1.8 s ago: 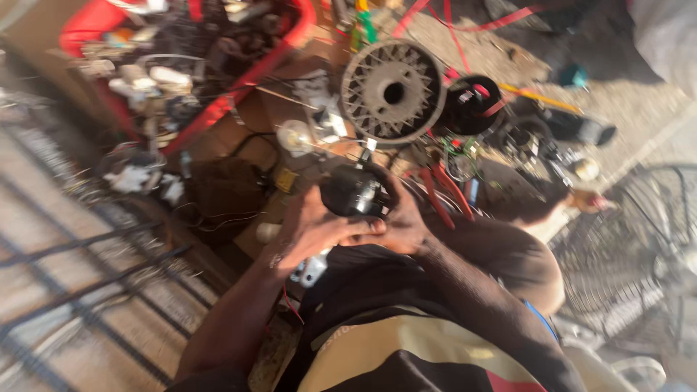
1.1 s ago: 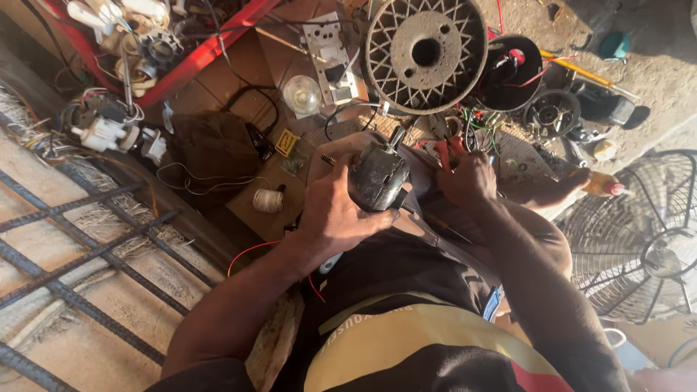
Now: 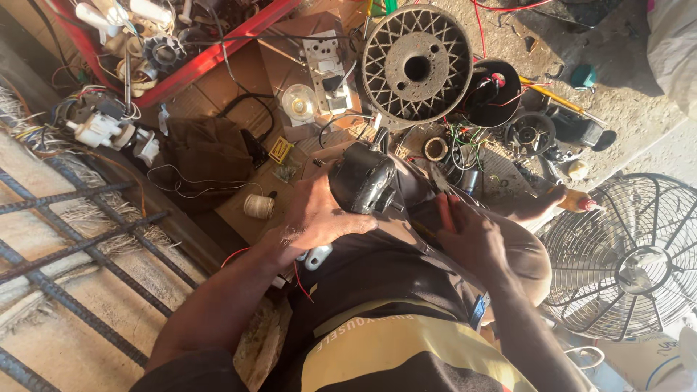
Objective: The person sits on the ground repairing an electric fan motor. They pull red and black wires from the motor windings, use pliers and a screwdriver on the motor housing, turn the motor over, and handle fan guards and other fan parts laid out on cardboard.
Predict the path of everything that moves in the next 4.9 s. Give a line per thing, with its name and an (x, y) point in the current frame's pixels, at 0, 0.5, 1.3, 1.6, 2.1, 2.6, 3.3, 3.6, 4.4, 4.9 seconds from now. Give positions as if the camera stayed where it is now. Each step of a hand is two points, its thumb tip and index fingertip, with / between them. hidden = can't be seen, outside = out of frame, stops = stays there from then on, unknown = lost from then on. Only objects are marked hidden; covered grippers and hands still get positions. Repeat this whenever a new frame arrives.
black fan motor: (363, 181) (364, 188) (364, 187) (365, 187) (368, 185) (368, 185) (367, 185) (365, 182) (362, 183) (358, 195)
red-handled pliers: (445, 198) (435, 170) stops
left hand: (371, 225)/(363, 166) (375, 237)/(351, 169) (377, 244)/(351, 169) (370, 249)/(353, 161) (368, 176)/(366, 179) (370, 180)/(364, 178) (369, 183)/(366, 178) (389, 213)/(362, 173) (376, 218)/(355, 168) (371, 230)/(344, 174)
right hand: (443, 233)/(455, 203) (363, 235)/(399, 161) (357, 229)/(396, 158) (362, 228)/(399, 163) (362, 230)/(399, 164) (365, 224)/(399, 162) (365, 234)/(368, 188) (368, 223)/(400, 161) (359, 236)/(396, 160) (425, 190)/(433, 180)

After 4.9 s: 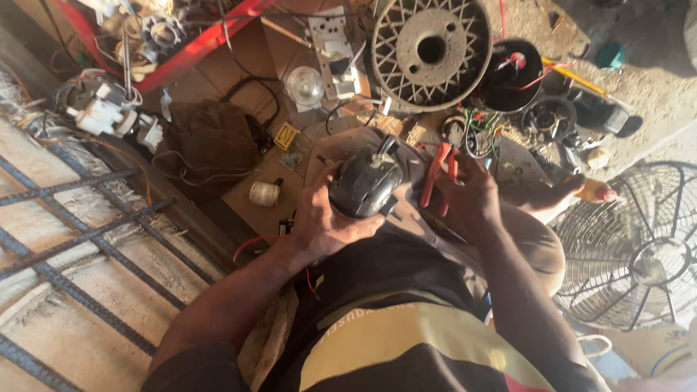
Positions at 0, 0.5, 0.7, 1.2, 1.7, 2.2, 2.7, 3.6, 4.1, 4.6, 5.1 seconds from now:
black fan motor: (366, 184) (365, 185) (367, 182) (369, 181) (370, 182) (367, 180) (359, 115) (384, 113) (390, 139) (391, 152) (363, 132)
red-handled pliers: (444, 161) (475, 189) (511, 202) (435, 203) (445, 197) (429, 208) (490, 170) (504, 157) (546, 145) (491, 163) (490, 164)
left hand: (379, 220)/(352, 162) (387, 219)/(333, 170) (381, 217)/(355, 165) (387, 214)/(356, 159) (384, 215)/(360, 163) (384, 213)/(359, 161) (334, 120)/(351, 109) (355, 112)/(368, 100) (374, 164)/(368, 133) (398, 194)/(396, 141) (378, 175)/(343, 121)
right hand: (436, 177)/(444, 167) (455, 153)/(463, 162) (504, 202)/(491, 191) (459, 228)/(441, 208) (456, 212)/(443, 201) (447, 214)/(439, 202) (516, 194)/(487, 167) (515, 189)/(495, 157) (545, 176)/(495, 167) (508, 182)/(486, 148) (524, 181)/(499, 155)

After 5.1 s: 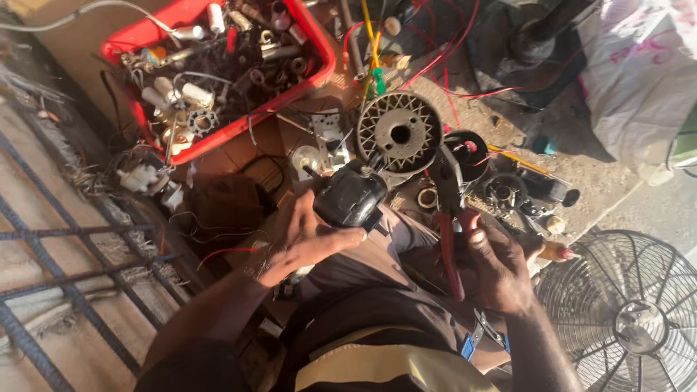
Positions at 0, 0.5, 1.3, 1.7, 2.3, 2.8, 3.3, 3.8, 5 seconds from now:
black fan motor: (351, 197) (339, 197) (356, 189) (435, 218) (468, 262) (449, 250) (446, 239) (382, 147) (387, 126)
red-handled pliers: (452, 218) (445, 249) (431, 242) hidden hidden hidden hidden (427, 242) (436, 243)
left hand: (363, 232)/(335, 189) (341, 239)/(316, 205) (373, 208)/(370, 150) (424, 284)/(443, 190) (458, 233)/(456, 214) (448, 230)/(446, 207) (450, 216)/(443, 192) (390, 138)/(361, 104) (399, 121)/(370, 113)
right hand: (483, 234)/(463, 215) (448, 261)/(440, 247) (385, 215)/(386, 198) (461, 241)/(430, 211) (521, 263)/(469, 221) (483, 244)/(449, 220) (473, 238)/(439, 220) (449, 246)/(431, 232) (426, 148)/(414, 171)

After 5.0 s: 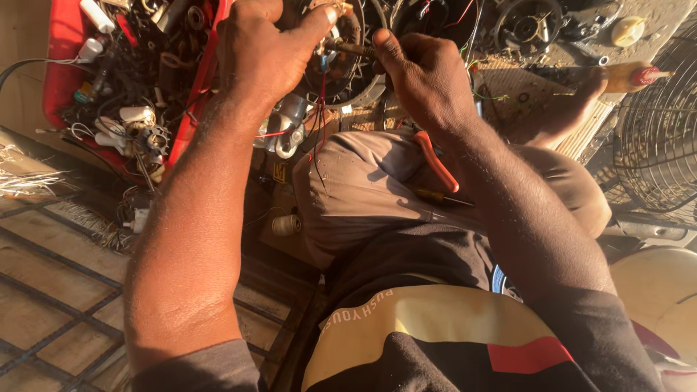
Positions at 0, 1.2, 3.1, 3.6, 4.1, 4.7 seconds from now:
black fan motor: (321, 30) (319, 34) hidden (324, 46) (326, 48) (324, 55)
left hand: (329, 16)/(294, 25) (332, 18)/(308, 29) unknown
right hand: (379, 36)/(386, 69) (372, 61)/(377, 68) (368, 69)/(380, 64) (375, 59)/(379, 80) (395, 59)/(396, 76) (450, 102)/(451, 127)

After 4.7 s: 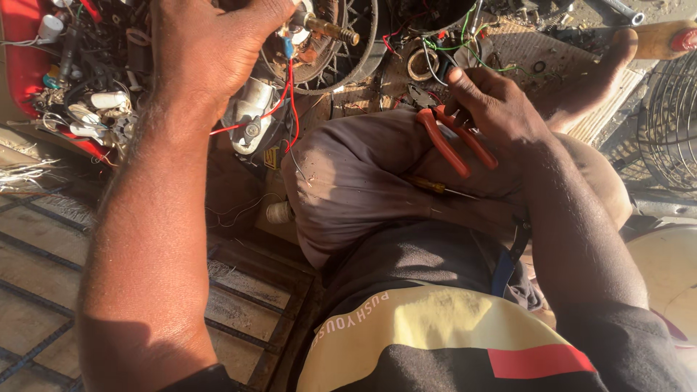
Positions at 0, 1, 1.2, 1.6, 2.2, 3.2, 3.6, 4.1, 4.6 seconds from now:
black fan motor: (294, 24) outside outside outside (314, 5) (315, 1) (315, 7) outside outside
red-handled pliers: (446, 128) (442, 123) (440, 114) (417, 89) stops
blue-handled wire cutter: (514, 253) (514, 253) (514, 253) (514, 253) (514, 253) outside outside outside outside
small yellow-handled screwdriver: (438, 187) (438, 187) (438, 187) (438, 187) (438, 187) (438, 187) (438, 187) (425, 177) (450, 75)
left hand: outside outside outside outside outside outside (327, 1)/outside outside outside
right hand: (449, 71)/(451, 99) (412, 69)/(413, 105) (381, 42)/(392, 104) (424, 45)/(430, 53) (561, 72)/(593, 89) outside outside (436, 190)/(434, 170) (475, 71)/(475, 52)

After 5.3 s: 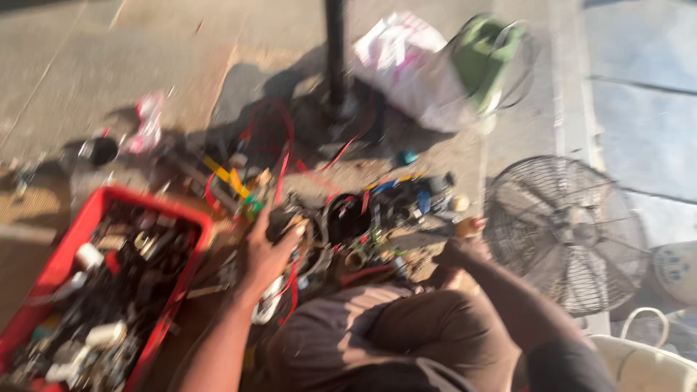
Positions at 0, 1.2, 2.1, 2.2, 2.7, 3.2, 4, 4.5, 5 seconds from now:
black fan motor: (286, 231) (272, 231) (290, 220) (293, 225) (297, 235) (290, 237) stops
left hand: (299, 230)/(280, 205) (275, 222)/(250, 203) (312, 211)/(277, 208) (316, 210)/(280, 205) (320, 235)/(289, 221) (312, 233)/(277, 224) stops
right hand: (431, 252)/(447, 240) (466, 298)/(494, 282) (412, 247)/(413, 235) (369, 250)/(370, 237) (339, 264)/(344, 280) (324, 267)/(331, 259) (322, 267)/(334, 247) (329, 269)/(336, 255) (339, 261)/(344, 271)

